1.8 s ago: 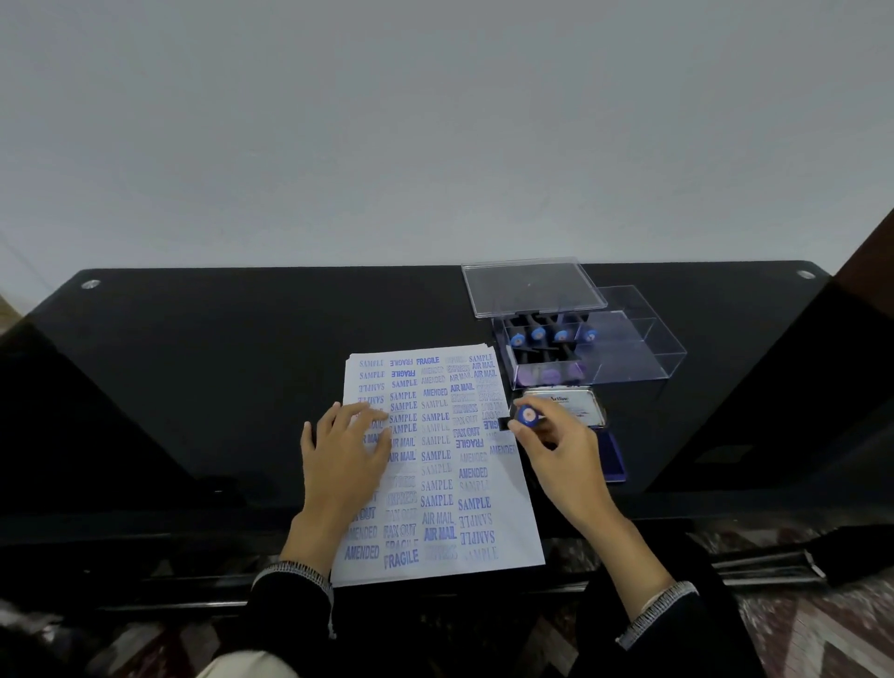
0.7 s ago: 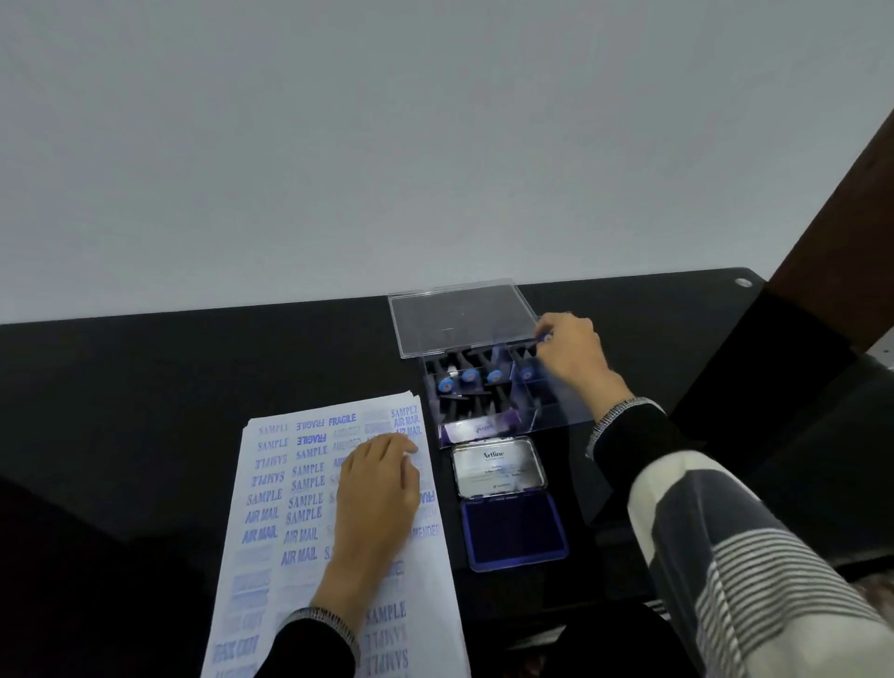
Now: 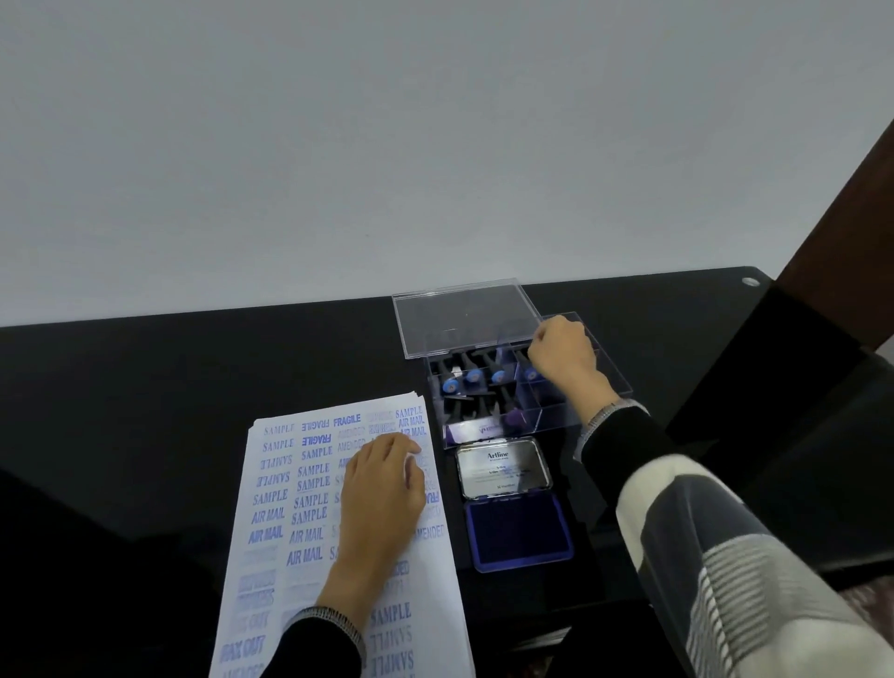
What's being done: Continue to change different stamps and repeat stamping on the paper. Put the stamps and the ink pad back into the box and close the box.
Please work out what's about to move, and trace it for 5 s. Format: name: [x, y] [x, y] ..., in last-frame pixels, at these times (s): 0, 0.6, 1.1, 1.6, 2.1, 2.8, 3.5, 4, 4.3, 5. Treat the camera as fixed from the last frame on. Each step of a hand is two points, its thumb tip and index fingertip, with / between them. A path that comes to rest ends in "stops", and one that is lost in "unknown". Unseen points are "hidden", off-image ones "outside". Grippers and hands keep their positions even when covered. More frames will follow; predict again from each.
Artline ink pad: [511, 503] [511, 503] [509, 515] [434, 469] [415, 490] [594, 364] [557, 393] [554, 399] [565, 396] [565, 396]
stack of stamped paper: [339, 531] [339, 531] [339, 531] [339, 531] [339, 531] [339, 531] [339, 531] [339, 531] [339, 531] [347, 551]
left hand: [411, 462]/[416, 451] [431, 477]/[417, 453] [487, 572]/[461, 489] [382, 486]/[395, 456] [377, 493]/[373, 462] [395, 496]/[396, 475] [397, 496]/[395, 473] [390, 493]/[395, 473] [311, 496]/[307, 470] [257, 514]/[230, 523]
right hand: [543, 343]/[540, 342] [559, 467]/[547, 460] [549, 467]/[547, 491] [479, 443]/[463, 424] [461, 473]/[439, 451] [627, 363]/[635, 338] [565, 371]/[596, 395] [550, 379]/[555, 392] [473, 438]/[463, 421] [410, 495]/[420, 494]

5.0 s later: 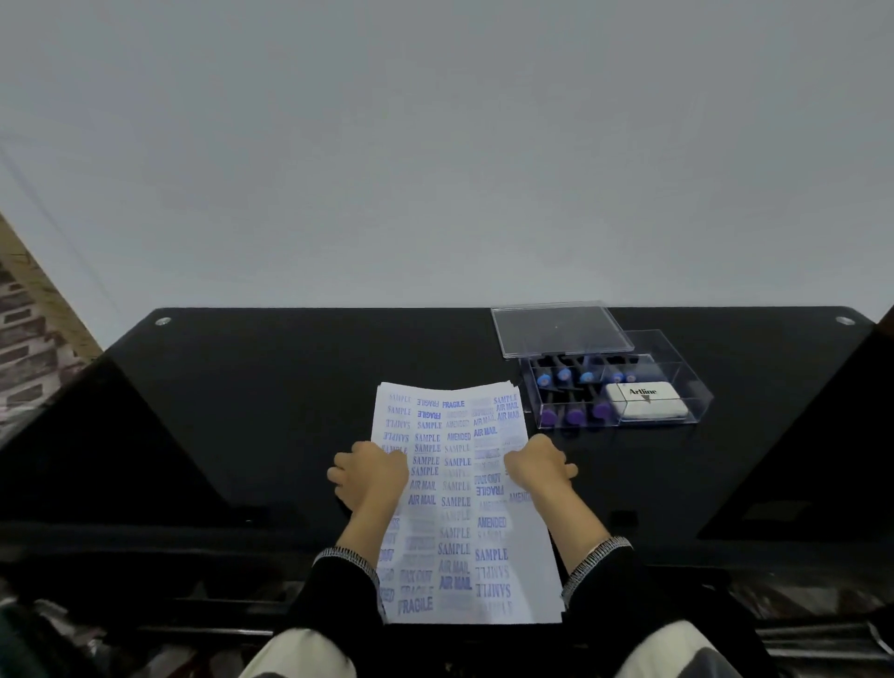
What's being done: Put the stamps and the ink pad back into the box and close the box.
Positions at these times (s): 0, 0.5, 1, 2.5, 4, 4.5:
stack of stamped paper: [455, 496] [459, 499] [444, 374] [439, 355] stops
clear plastic lid: [560, 330] [560, 330] [560, 330] [564, 324] [615, 357] [612, 364]
left hand: [393, 453]/[370, 459] [397, 448]/[390, 450] [375, 348]/[374, 337] [505, 352]/[508, 342] [552, 396]/[564, 403] [500, 383]/[498, 377]
right hand: [513, 456]/[520, 455] [503, 456]/[534, 442] [513, 353]/[503, 349] [601, 402]/[607, 389] [701, 379]/[719, 367] [677, 402]/[689, 383]

